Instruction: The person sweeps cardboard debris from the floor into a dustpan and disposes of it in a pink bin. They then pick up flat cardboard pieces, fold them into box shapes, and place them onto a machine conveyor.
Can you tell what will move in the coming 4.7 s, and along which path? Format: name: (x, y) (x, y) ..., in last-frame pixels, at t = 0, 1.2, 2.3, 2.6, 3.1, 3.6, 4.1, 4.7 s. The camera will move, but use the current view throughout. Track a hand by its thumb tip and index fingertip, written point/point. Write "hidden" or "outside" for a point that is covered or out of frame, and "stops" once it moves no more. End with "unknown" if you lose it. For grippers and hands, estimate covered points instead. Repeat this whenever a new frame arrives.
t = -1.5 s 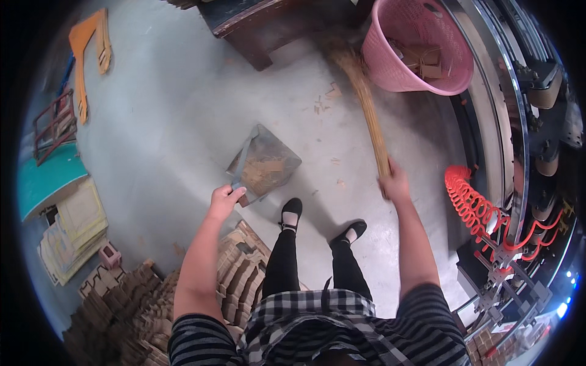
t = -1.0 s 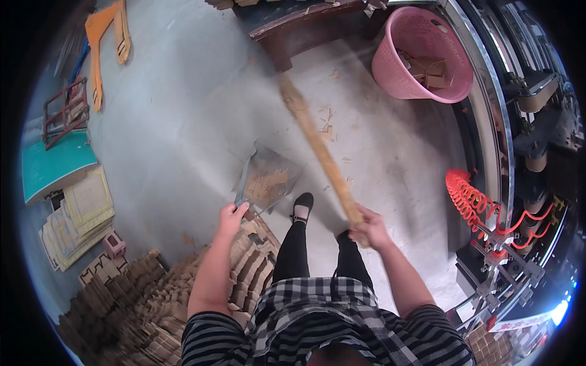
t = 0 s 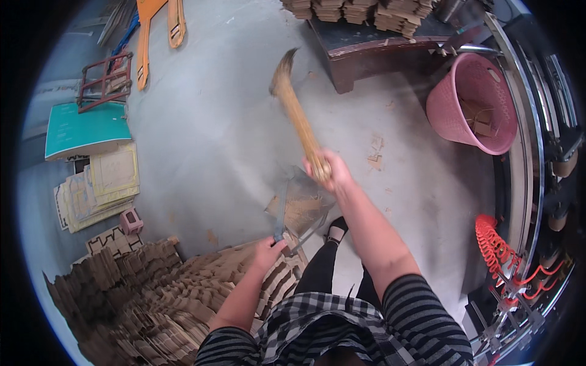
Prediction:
straw broom: (298, 114) (252, 146) (239, 206) (244, 209) (363, 191) (262, 158) (174, 124) (230, 94)
gray metal dustpan: (298, 203) (286, 217) (274, 245) (281, 244) (268, 247) (224, 216) (200, 189) (185, 150)
pile of cardboard scraps: (299, 210) (291, 219) (273, 247) (286, 246) (277, 251) (229, 222) (203, 190) (184, 153)
left hand: (286, 241)/(284, 245) (292, 261)/(288, 264) (301, 283)/(293, 287) (306, 285)/(298, 290) (273, 273)/(274, 273) (235, 248)/(239, 248) (203, 222)/(208, 224) (168, 182)/(170, 186)
right hand: (318, 151)/(310, 153) (280, 168)/(276, 168) (280, 240)/(280, 235) (274, 224)/(278, 224) (385, 227)/(387, 230) (311, 200)/(314, 195) (188, 133)/(193, 133) (243, 118)/(247, 123)

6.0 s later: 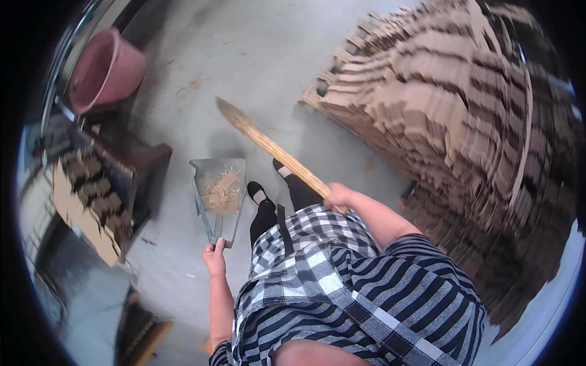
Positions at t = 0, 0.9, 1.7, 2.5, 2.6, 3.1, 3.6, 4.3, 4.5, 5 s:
straw broom: (275, 151) (363, 187) (382, 235) (315, 190) (308, 188) (342, 165) (283, 155) (307, 114) (335, 73) (314, 61)
gray metal dustpan: (219, 190) (273, 188) (327, 183) (262, 187) (253, 188) (232, 195) (218, 195) (210, 186) (213, 181) (229, 155)
pile of cardboard scraps: (220, 190) (271, 191) (325, 186) (263, 191) (254, 194) (234, 197) (221, 199) (214, 189) (215, 182) (232, 159)
left hand: (222, 241)/(224, 245) (251, 220)/(247, 222) (303, 217)/(297, 218) (254, 227)/(250, 228) (247, 228)/(242, 230) (230, 237)/(226, 238) (220, 237)/(219, 239) (212, 225)/(211, 228) (213, 227)/(213, 229) (234, 201)/(234, 205)
right hand: (327, 204)/(326, 195) (345, 208)/(349, 206) (366, 247)/(365, 248) (304, 233)/(304, 226) (310, 235)/(310, 224) (329, 195)/(332, 193) (291, 207)/(293, 195) (307, 169)/(311, 154) (323, 104)/(324, 103) (332, 108)/(331, 96)

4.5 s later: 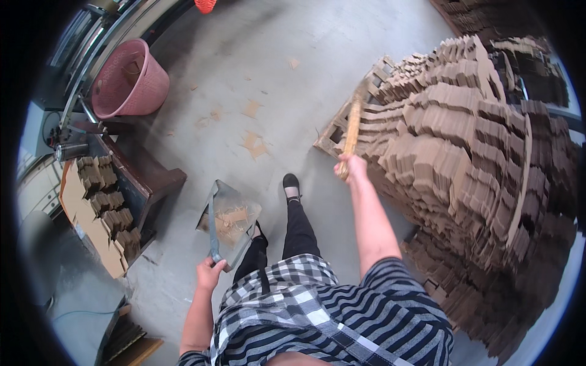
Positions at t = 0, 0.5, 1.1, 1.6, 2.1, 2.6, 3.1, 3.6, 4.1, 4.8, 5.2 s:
straw broom: (353, 128) (334, 114) (294, 91) (301, 171) (289, 163) (296, 148) (248, 86) (235, 115) (279, 94) (233, 101) (264, 45)
gray metal dustpan: (229, 220) (247, 198) (252, 198) (238, 237) (242, 254) (249, 243) (243, 206) (229, 186) (218, 171) (212, 164) (216, 148)
pile of cardboard scraps: (231, 221) (250, 202) (256, 200) (241, 237) (246, 254) (252, 244) (245, 206) (232, 187) (219, 172) (215, 165) (218, 150)
left hand: (224, 263)/(224, 265) (249, 242)/(248, 246) (266, 247)/(267, 251) (251, 274)/(253, 278) (261, 286)/(263, 290) (270, 275)/(271, 277) (266, 246)/(268, 249) (246, 223)/(250, 227) (235, 207)/(239, 211) (224, 196)/(227, 202) (228, 173)/(232, 180)
right hand: (340, 157)/(341, 157) (349, 162)/(348, 151) (301, 124)/(301, 117) (305, 209)/(306, 208) (346, 199)/(342, 192) (334, 118)/(337, 112) (289, 68)/(291, 61) (267, 88)/(270, 81) (346, 113)/(354, 105) (236, 136)/(239, 135) (289, 73)/(292, 67)

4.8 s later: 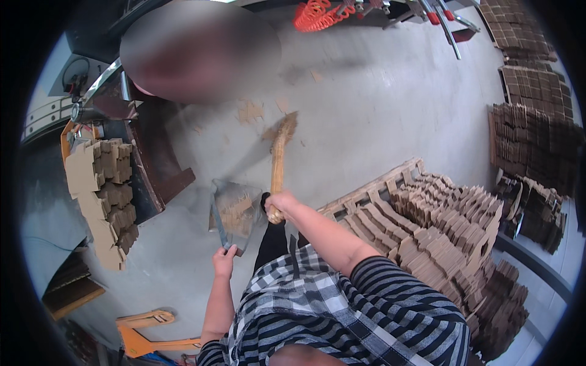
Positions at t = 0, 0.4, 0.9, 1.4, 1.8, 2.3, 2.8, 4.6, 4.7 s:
straw broom: (278, 165) (335, 120) (308, 113) (303, 46) (280, 99) (267, 103) (299, 111) (264, 157) (268, 170)
gray metal dustpan: (233, 210) (243, 198) (251, 179) (244, 172) (234, 171) (225, 174) (234, 169) (224, 187) (224, 187)
pile of cardboard scraps: (235, 213) (244, 201) (256, 184) (249, 177) (238, 174) (228, 180) (239, 172) (225, 191) (223, 194)
left hand: (235, 247)/(235, 251) (246, 231)/(246, 235) (261, 211)/(263, 216) (257, 209)/(260, 212) (252, 194)/(254, 200) (242, 182)/(242, 187) (245, 181)/(244, 186) (240, 193)/(240, 198) (240, 195)/(241, 199)
right hand: (267, 204)/(270, 202) (340, 168)/(345, 159) (339, 152)/(338, 138) (315, 71)/(318, 68) (344, 120)/(330, 104) (325, 122)/(310, 106) (343, 151)/(340, 140) (331, 159)/(312, 149) (338, 155)/(316, 148)

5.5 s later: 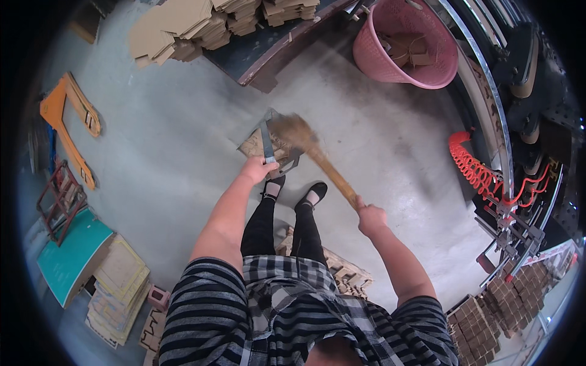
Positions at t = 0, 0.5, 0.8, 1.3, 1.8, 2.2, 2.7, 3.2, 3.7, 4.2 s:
straw broom: (325, 165) (349, 163) (314, 183) (302, 174) (354, 202) (258, 200) (309, 185) (286, 205) (388, 251) (386, 203)
gray metal dustpan: (270, 143) (254, 149) (249, 148) (239, 159) (235, 158) (233, 155) (214, 170) (221, 168) (326, 176) (483, 103)
pile of cardboard scraps: (266, 146) (256, 151) (246, 150) (244, 161) (239, 159) (239, 158) (221, 169) (224, 169) (289, 144) (372, 69)
left hand: (277, 166)/(271, 168) (258, 168)/(252, 172) (257, 170)/(250, 173) (238, 179)/(235, 181) (229, 183)/(225, 184) (226, 188)/(220, 186) (208, 204)/(205, 204) (214, 204)/(210, 205) (266, 192)/(261, 185) (503, 49)/(485, 44)
right hand: (368, 215)/(365, 197) (367, 232)/(371, 210) (364, 245)/(359, 223) (342, 230)/(338, 209) (345, 263)/(354, 248) (302, 264)/(301, 239) (325, 254)/(332, 230) (339, 275)/(337, 251) (373, 297)/(377, 292) (377, 268)/(377, 269)

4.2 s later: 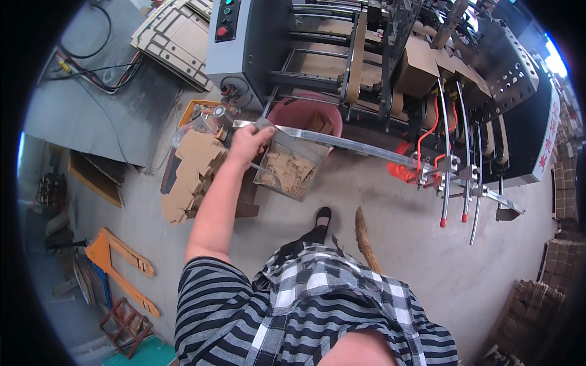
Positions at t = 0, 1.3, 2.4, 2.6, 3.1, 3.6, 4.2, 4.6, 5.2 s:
straw broom: (365, 242) (374, 215) (369, 225) (360, 220) (277, 252) (213, 293) (193, 346) outside outside
gray metal dustpan: (290, 165) (303, 151) (282, 229) (270, 257) (243, 309) (231, 333) (219, 360) outside outside
pile of cardboard scraps: (288, 171) (310, 140) (310, 140) (310, 140) (310, 140) hidden hidden hidden hidden
left hand: (273, 133)/(269, 141) (276, 129)/(271, 140) (269, 254)/(267, 257) (264, 280)/(264, 284) (247, 314)/(251, 319) (237, 338)/(245, 339) outside/(236, 365) outside outside
right hand: (386, 292)/(390, 294) (419, 264)/(423, 266) (395, 252)/(401, 252) (395, 244)/(401, 242) (323, 246)/(327, 238) (232, 275)/(232, 270) (190, 328)/(190, 326) (187, 355)/(187, 354) outside

